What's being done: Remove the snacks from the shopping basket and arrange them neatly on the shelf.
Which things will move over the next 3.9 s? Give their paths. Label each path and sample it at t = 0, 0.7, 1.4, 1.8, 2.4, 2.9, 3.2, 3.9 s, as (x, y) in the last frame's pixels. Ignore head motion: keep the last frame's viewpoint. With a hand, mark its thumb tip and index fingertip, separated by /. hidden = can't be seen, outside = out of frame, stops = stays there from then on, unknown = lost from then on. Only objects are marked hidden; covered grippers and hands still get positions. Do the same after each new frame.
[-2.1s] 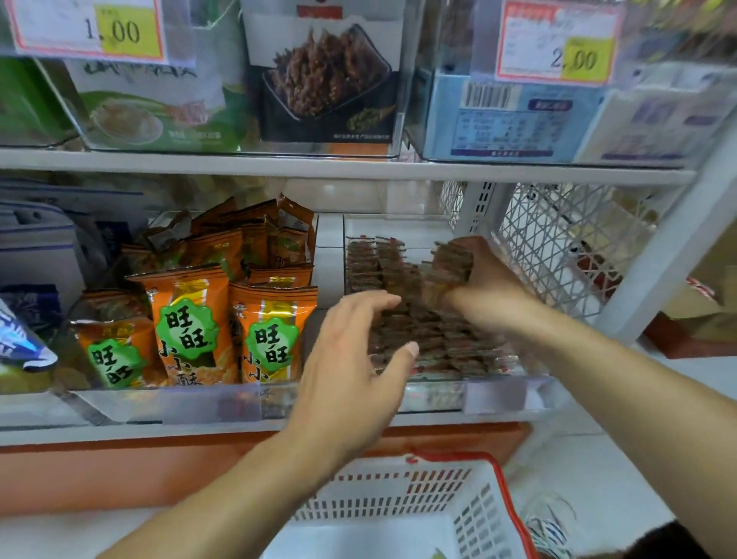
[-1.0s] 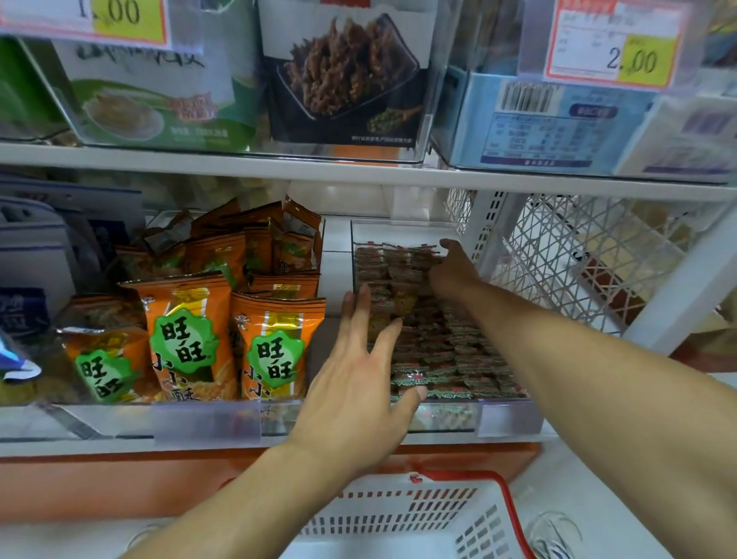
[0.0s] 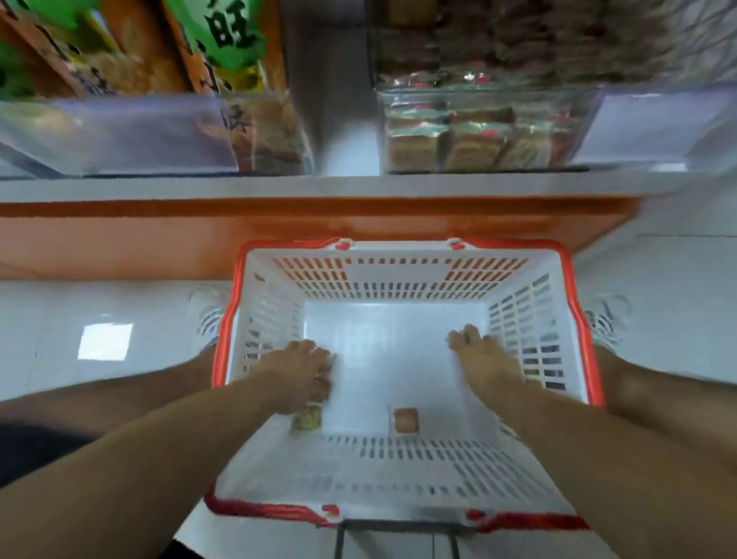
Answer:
small wrapped snack with yellow-green label: hidden hidden (426, 382) outside outside outside outside outside
small wrapped brown snack: (405, 421) (383, 418) (452, 420) hidden hidden hidden hidden outside
small wrapped greenish snack: (306, 418) (322, 387) (347, 340) hidden outside hidden hidden outside
left hand: (306, 387)/(325, 348) (305, 406)/(337, 384) (371, 335)/(378, 337) (521, 133)/(495, 105) outside outside (485, 22)/(511, 50) outside
right hand: (482, 367)/(457, 337) (394, 415)/(395, 407) (438, 386)/(413, 381) outside outside (600, 32)/outside outside outside

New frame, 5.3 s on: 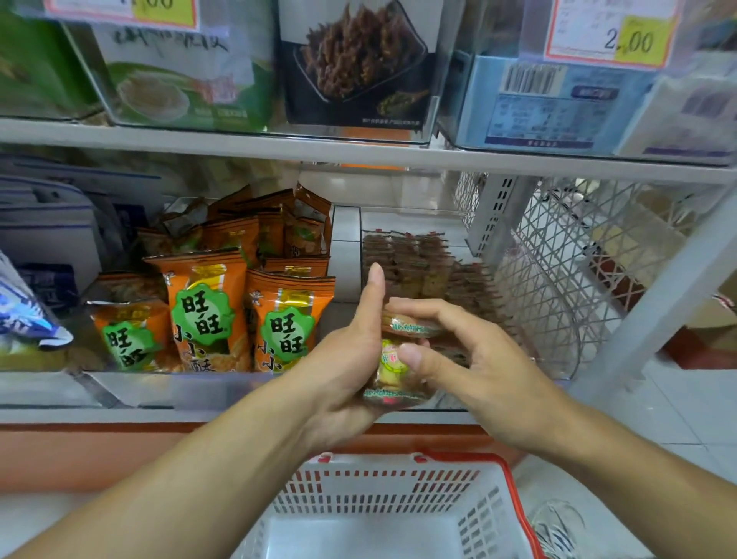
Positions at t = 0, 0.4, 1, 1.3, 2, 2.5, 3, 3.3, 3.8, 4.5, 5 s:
small silvery wrapped snack: (393, 367) (395, 363) (427, 351) (420, 335) (474, 285) (441, 283) hidden hidden hidden hidden hidden
small wrapped greenish snack: (405, 327) (412, 323) (475, 292) (462, 329) (460, 291) (435, 297) hidden hidden hidden hidden hidden
small wrapped orange snack: hidden hidden (399, 368) (387, 353) (411, 353) (410, 348) (412, 344) (424, 327) (430, 309) (412, 296) (410, 301)
left hand: (388, 268)/(434, 331) (366, 265)/(430, 314) (418, 364)/(444, 321) (426, 312)/(441, 315) (422, 354)/(429, 341) (410, 350)/(428, 351) (401, 334)/(431, 321) (412, 322)/(432, 324) (427, 325)/(414, 310) (463, 350)/(394, 305) (463, 352)/(392, 307)
right hand: (403, 348)/(386, 306) (405, 354)/(416, 283) (475, 314)/(466, 259) (465, 345)/(444, 286) (449, 297)/(461, 281) (453, 297)/(457, 265) (415, 348)/(408, 320) (445, 339)/(444, 325) (438, 321)/(442, 280) (411, 294)/(407, 272) (420, 297)/(420, 268)

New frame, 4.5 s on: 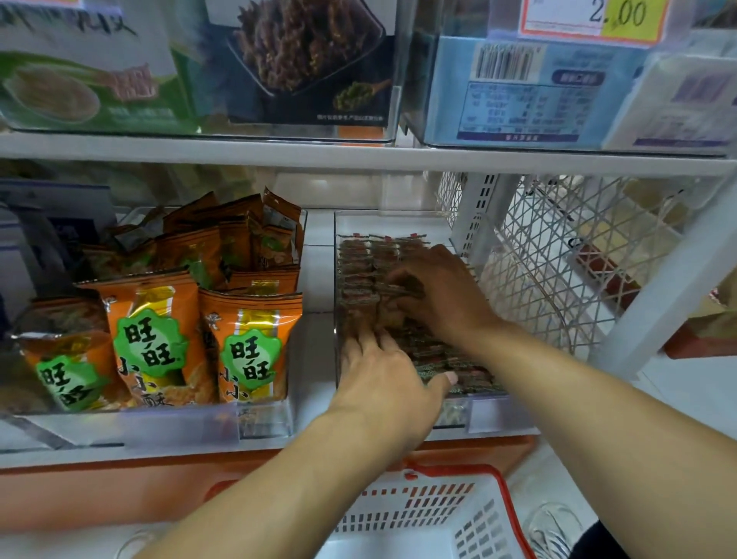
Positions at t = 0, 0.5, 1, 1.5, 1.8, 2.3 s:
left hand: (449, 365)/(373, 317) (448, 365)/(372, 318) (448, 367)/(377, 320) (450, 367)/(389, 328) (452, 369)/(390, 329) (455, 367)/(395, 321)
right hand: (392, 304)/(387, 279) (402, 306)/(401, 275) (418, 311)/(414, 257) (435, 306)/(412, 274) (452, 305)/(412, 273) (442, 293)/(421, 264)

